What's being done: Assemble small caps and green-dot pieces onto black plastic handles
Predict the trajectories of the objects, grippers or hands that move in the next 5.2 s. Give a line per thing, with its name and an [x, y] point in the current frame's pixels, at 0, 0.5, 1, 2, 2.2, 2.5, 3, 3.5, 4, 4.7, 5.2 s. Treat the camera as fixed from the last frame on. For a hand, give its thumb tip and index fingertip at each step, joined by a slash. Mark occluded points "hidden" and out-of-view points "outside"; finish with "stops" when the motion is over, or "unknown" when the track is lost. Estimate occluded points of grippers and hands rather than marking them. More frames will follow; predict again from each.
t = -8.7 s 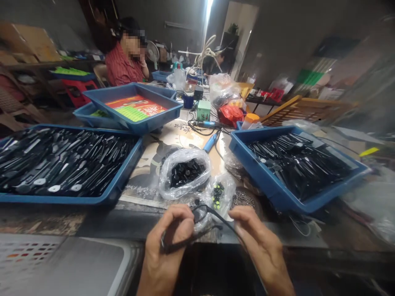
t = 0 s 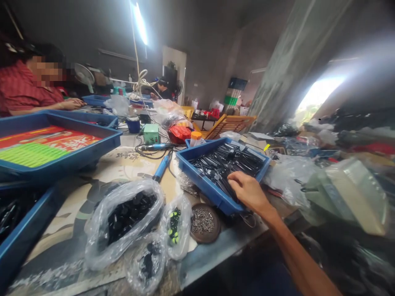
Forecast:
black plastic handle: hidden hidden [145, 282] outside outside outside outside outside outside outside outside
small black plastic insert: hidden hidden hidden hidden hidden hidden hidden hidden [147, 261] [145, 279] [144, 285]
right hand: [232, 181]/[228, 183] [228, 182]/[228, 187] [230, 171]/[233, 172] outside outside outside [155, 290]/outside [155, 269]/[146, 271] [153, 259]/[149, 262] [145, 279]/[150, 284] [143, 281]/[147, 288]

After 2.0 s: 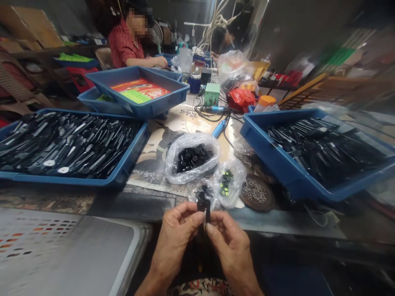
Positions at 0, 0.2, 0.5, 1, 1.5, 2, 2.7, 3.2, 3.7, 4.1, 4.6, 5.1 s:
black plastic handle: [203, 220] [205, 223] [205, 225] [195, 229] [187, 224] [192, 218] [196, 221] [196, 223] [195, 222] stops
small black plastic insert: hidden hidden hidden hidden hidden [204, 192] [205, 202] [203, 205] [200, 207] [199, 209] [198, 210] [197, 211]
left hand: [205, 213]/[204, 213] [208, 218]/[204, 217] [208, 221]/[207, 220] [197, 222]/[199, 224] [187, 215]/[191, 223] [195, 210]/[195, 214] [198, 212]/[196, 214] [196, 214]/[196, 216] [198, 218]/[194, 216] [196, 221]/[195, 221] [195, 220]/[196, 221] [192, 218]/[194, 220]
right hand: [207, 223]/[204, 222] [209, 229]/[204, 228] [208, 232]/[204, 234] [212, 212]/[206, 215] [207, 201]/[200, 199] [209, 193]/[206, 194] [206, 201]/[208, 207] [204, 202]/[205, 208] [203, 203]/[204, 206] [201, 205]/[202, 209] stops

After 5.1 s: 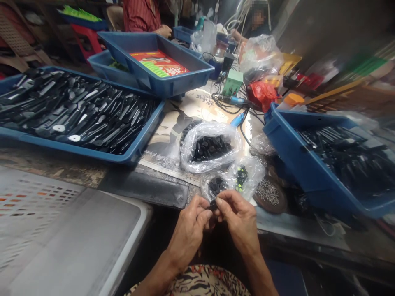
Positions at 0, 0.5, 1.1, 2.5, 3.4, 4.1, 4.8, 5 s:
black plastic handle: [210, 214] [209, 215] [204, 213] [213, 223] [197, 234] [215, 220] [228, 219] [226, 218]
round black plastic cap: hidden hidden hidden hidden hidden [242, 169] [240, 189] [237, 191]
left hand: [210, 209]/[211, 212] [211, 210]/[211, 209] [209, 206]/[212, 207] [223, 197]/[221, 201] [204, 207]/[203, 208] [220, 205]/[218, 206] [234, 207]/[230, 207] [232, 207]/[228, 206]
right hand: [217, 198]/[217, 202] [217, 200]/[215, 205] [212, 201]/[213, 204] [220, 191]/[218, 189] [198, 154]/[196, 150] [243, 162]/[242, 163] [245, 179]/[240, 186] [243, 181]/[240, 188]

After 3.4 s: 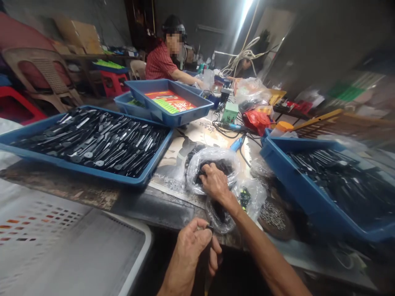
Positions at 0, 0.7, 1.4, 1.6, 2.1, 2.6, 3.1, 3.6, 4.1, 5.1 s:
black plastic handle: [206, 257] [222, 242] [234, 241] [233, 240] [230, 239] [230, 240] [234, 245] [239, 247] [232, 248] [232, 250]
round black plastic cap: hidden [243, 191] [243, 211] [241, 213] [237, 221] [235, 228] [240, 241] [243, 244] [236, 242] [235, 245]
left hand: [211, 228]/[210, 230] [226, 226]/[224, 227] [239, 229]/[236, 229] [238, 228]/[234, 228] [237, 229]/[234, 232] [234, 233]/[230, 233] [234, 247]/[238, 251] [235, 250]/[241, 259] [242, 249]/[238, 244] [240, 251]/[237, 253]
right hand: [203, 176]/[201, 172] [243, 185]/[243, 185] [248, 200]/[244, 207] [246, 203]/[244, 210] [238, 206]/[244, 218] [234, 212]/[240, 223] [245, 230]/[243, 235] [247, 235]/[244, 239] [235, 226]/[238, 238] [235, 230]/[239, 246]

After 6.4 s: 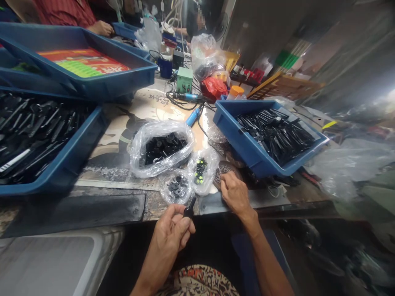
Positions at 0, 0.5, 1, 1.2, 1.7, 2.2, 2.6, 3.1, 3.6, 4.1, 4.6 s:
black plastic handle: [187, 215] [185, 208] [177, 204] [173, 205] [174, 204] [175, 206] [175, 206] [179, 213] [186, 215] [192, 205] [186, 207]
round black plastic cap: [189, 210] [187, 203] [178, 199] [175, 200] [176, 200] [178, 201] [177, 200] [182, 208] [189, 213] [195, 203] [189, 201]
left hand: [190, 214]/[189, 214] [188, 207]/[187, 207] [180, 203]/[180, 204] [178, 205]/[176, 205] [177, 207]/[176, 207] [177, 211]/[181, 208] [177, 211]/[180, 209] [184, 218]/[181, 220] [189, 213]/[189, 222] [194, 209]/[195, 204] [185, 208]/[188, 205]
right hand: [225, 180]/[220, 182] [225, 179]/[222, 179] [191, 197]/[192, 193] [184, 204]/[185, 198] [183, 205]/[184, 198] [184, 203]/[186, 199] [181, 202]/[186, 196] [182, 210]/[184, 204] [191, 209]/[189, 211] [198, 199]/[197, 205] [205, 171]/[200, 165]

